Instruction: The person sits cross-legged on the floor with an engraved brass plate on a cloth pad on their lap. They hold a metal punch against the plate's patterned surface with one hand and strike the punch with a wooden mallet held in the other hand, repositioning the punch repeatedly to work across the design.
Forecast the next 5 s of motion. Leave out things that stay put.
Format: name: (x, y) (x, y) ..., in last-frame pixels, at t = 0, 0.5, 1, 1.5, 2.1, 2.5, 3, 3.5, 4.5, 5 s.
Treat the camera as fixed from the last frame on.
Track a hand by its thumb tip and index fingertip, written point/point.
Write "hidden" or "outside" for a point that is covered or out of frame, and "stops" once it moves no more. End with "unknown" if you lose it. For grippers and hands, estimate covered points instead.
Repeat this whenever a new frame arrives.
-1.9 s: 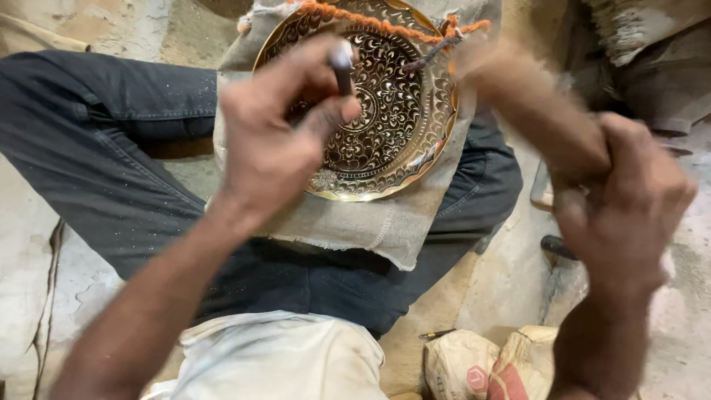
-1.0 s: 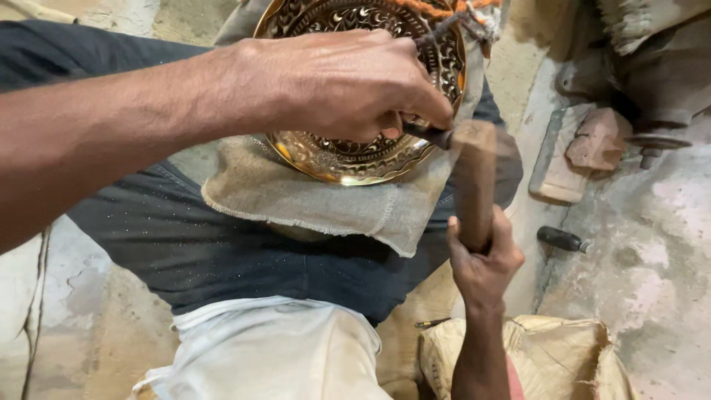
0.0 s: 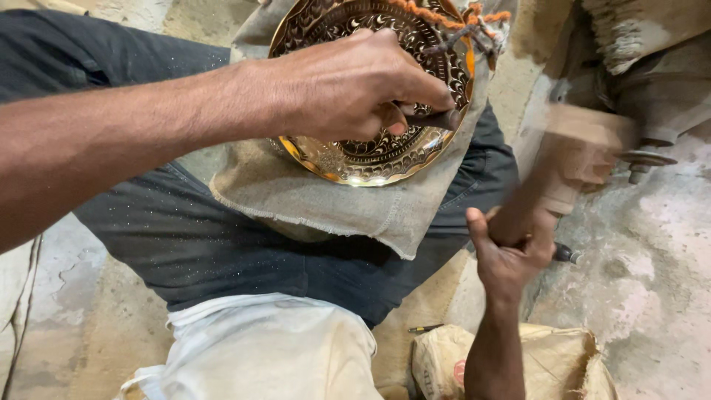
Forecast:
dark metal punch: (427, 120) (423, 131) (432, 127) (438, 174) (436, 172) (441, 159) (444, 157) (449, 162) (509, 132) (413, 121)
wooden stick mallet: (547, 178) (524, 183) (538, 186) (476, 237) (478, 288) (469, 268) (452, 244) (488, 296) (515, 272) (557, 83)
left hand: (406, 127)/(454, 103) (403, 136)/(447, 120) (404, 129)/(453, 113) (404, 145)/(451, 155) (407, 149)/(458, 159) (405, 145)/(459, 156) (411, 141)/(467, 150) (414, 140)/(473, 149) (458, 123)/(535, 110) (397, 140)/(430, 91)
right hand: (473, 209)/(515, 199) (460, 218)/(500, 202) (463, 220)/(492, 214) (429, 273)/(449, 252) (404, 294)/(416, 278) (423, 294)/(428, 274) (405, 295)/(415, 277) (407, 299)/(417, 279) (448, 297)/(459, 279) (526, 179)/(577, 121)

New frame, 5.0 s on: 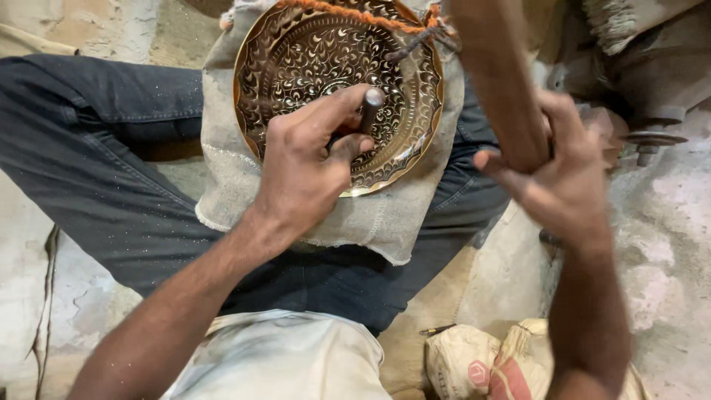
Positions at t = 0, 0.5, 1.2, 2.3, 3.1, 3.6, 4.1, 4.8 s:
dark metal punch: (369, 113) (365, 117) (346, 119) (342, 135) (348, 138) (347, 136) (349, 134) (352, 140)
wooden stick mallet: (498, 72) (467, 99) (462, 67) (386, 107) (426, 110) (404, 102) (472, 111) (403, 120)
left hand: (358, 131)/(379, 86) (357, 142)/(367, 107) (339, 139)/(348, 109) (333, 146)/(348, 126) (342, 155)/(351, 120) (339, 151)/(356, 121) (333, 151)/(351, 123) (333, 148)/(355, 124)
right hand: (479, 161)/(518, 105) (501, 142)/(490, 102) (476, 121)/(480, 88) (477, 137)/(470, 124) (449, 156)/(453, 133) (446, 155)/(458, 120) (443, 168)/(470, 126) (460, 181)/(468, 154)

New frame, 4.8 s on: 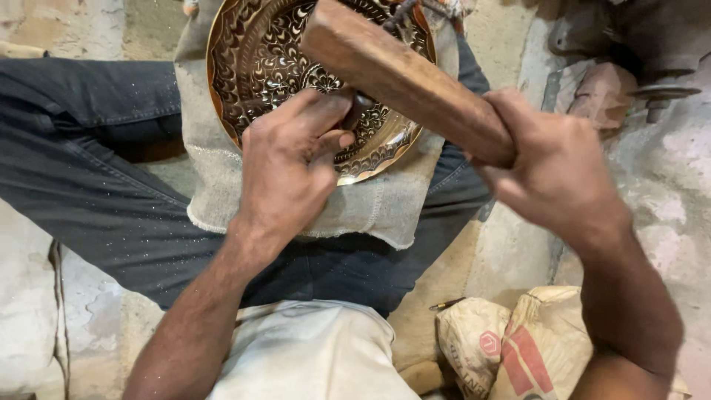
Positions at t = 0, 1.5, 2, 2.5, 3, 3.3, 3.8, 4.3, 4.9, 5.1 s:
dark metal punch: (355, 112) (360, 98) (363, 92) (359, 94) (364, 96) (362, 97) (373, 125) (369, 123) stops
wooden stick mallet: (411, 86) (506, 118) (501, 117) (438, 109) (524, 105) (459, 113) (434, 189) (451, 195) (436, 191) (441, 193)
left hand: (335, 124)/(358, 93) (348, 122)/(365, 68) (352, 112)/(377, 61) (347, 113)/(378, 63) (335, 109)/(379, 74) (341, 118)/(371, 77) (350, 117)/(393, 102) (337, 126)/(383, 108) (338, 125)/(380, 102) (340, 122)/(382, 102)
right hand: (479, 149)/(488, 118) (478, 200)/(503, 156) (501, 197)/(507, 160) (463, 212)/(473, 177) (471, 211)/(468, 206) (470, 218)/(478, 186) (409, 260)/(416, 236) (417, 256)/(427, 228) (397, 258)/(410, 233) (403, 262)/(416, 237)

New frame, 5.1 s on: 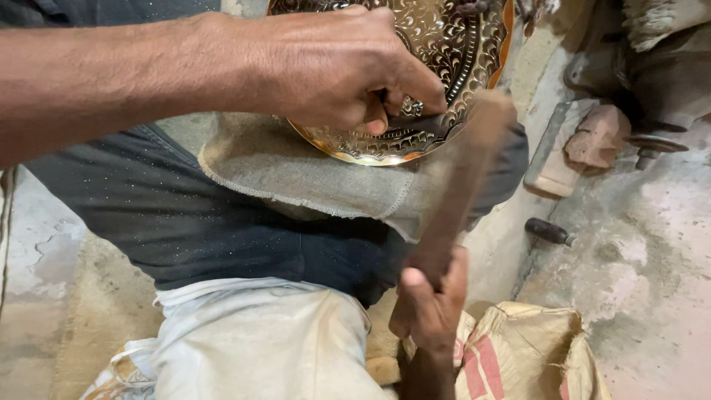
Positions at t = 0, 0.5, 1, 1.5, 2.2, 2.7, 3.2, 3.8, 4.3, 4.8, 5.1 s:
dark metal punch: (416, 123) (419, 127) (417, 129) (410, 135) (372, 98) (339, 66) (329, 67) (338, 74) (326, 87) (340, 77) (324, 97)
wooden stick mallet: (453, 209) (492, 237) (490, 229) (430, 217) (468, 222) (504, 56) (517, 15) (445, 25) (463, 60) (479, 27) (455, 74)
left hand: (385, 121)/(433, 110) (385, 127)/(440, 112) (367, 122)/(416, 106) (360, 121)/(410, 110) (371, 76)/(448, 63) (346, 84)/(346, 48) (352, 87)/(341, 57) (343, 96)/(345, 68) (339, 101)/(343, 76) (344, 100)/(345, 69) (329, 106)/(342, 73)
right hand: (406, 270)/(419, 247) (406, 274)/(412, 253) (414, 274)/(418, 250) (379, 268)/(393, 247) (410, 270)/(427, 246) (491, 133)/(546, 71) (549, 90)/(564, 19) (577, 105)/(583, 53) (574, 100)/(580, 54) (565, 100)/(582, 47) (573, 94)/(565, 49)

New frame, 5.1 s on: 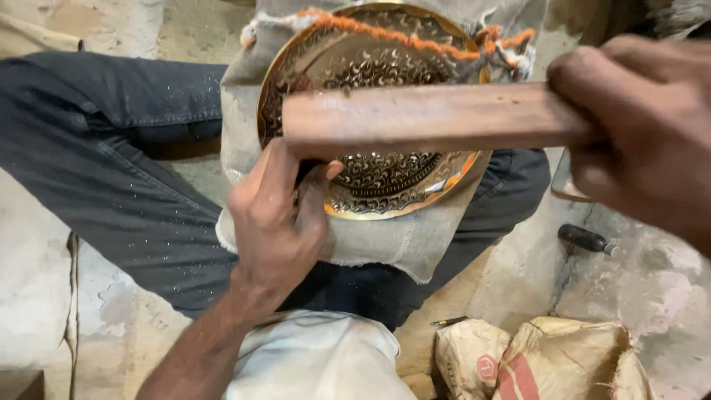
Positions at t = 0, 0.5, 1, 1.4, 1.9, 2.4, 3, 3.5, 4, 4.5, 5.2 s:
dark metal punch: (304, 168) (304, 167) (168, 154) (328, 158) (370, 168) (361, 174) (370, 162) (374, 163) (384, 161) (385, 157) (390, 157)
wooden stick mallet: (444, 119) (443, 100) (601, 53) (556, 129) (512, 131) (406, 153) (437, 146) (523, 113) (566, 116) (618, 113) (532, 108)
left hand: (313, 173)/(318, 145) (321, 165)/(314, 142) (221, 153)/(167, 122) (338, 185)/(342, 132) (361, 183)/(378, 147) (348, 181)/(370, 149) (352, 180)/(379, 141) (348, 186)/(376, 144) (376, 183)/(392, 150) (364, 183)/(385, 140) (370, 180)/(387, 139)
right hand: (580, 131)/(564, 88) (607, 106)/(569, 72) (547, 156)/(601, 107) (487, 224)/(520, 196) (485, 242)/(499, 209) (467, 254)/(493, 224) (479, 249)/(492, 227) (494, 257)/(506, 234) (493, 198)/(540, 158) (505, 177)/(531, 151) (502, 191)/(545, 159)

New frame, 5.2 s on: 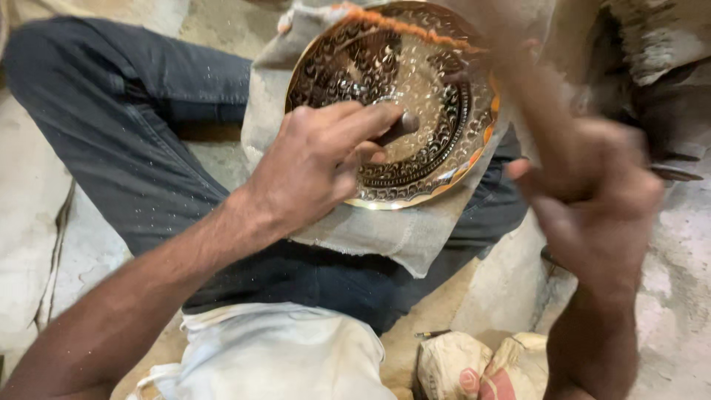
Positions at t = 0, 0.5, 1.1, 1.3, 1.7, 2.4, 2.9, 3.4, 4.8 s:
dark metal punch: (397, 130) (399, 132) (402, 134) (403, 133) (403, 134) (410, 131) (415, 134) (417, 137) (392, 114)
wooden stick mallet: (531, 94) (531, 105) (479, 114) (489, 111) (450, 117) (613, 137) (639, 118) (642, 113) (430, 68)
left hand: (374, 152)/(395, 110) (369, 149)/(398, 116) (373, 152)/(398, 124) (380, 149)/(403, 120) (381, 148)/(408, 117) (390, 146)/(416, 111) (389, 146)/(420, 114) (389, 147)/(426, 119) (375, 132)/(395, 91)
right hand: (498, 175)/(541, 144) (502, 185)/(558, 153) (480, 191)/(531, 165) (478, 192)/(523, 174) (480, 208)/(510, 173) (491, 184)/(522, 178) (491, 197)/(528, 174) (499, 197)/(529, 182) (545, 131)/(543, 98)

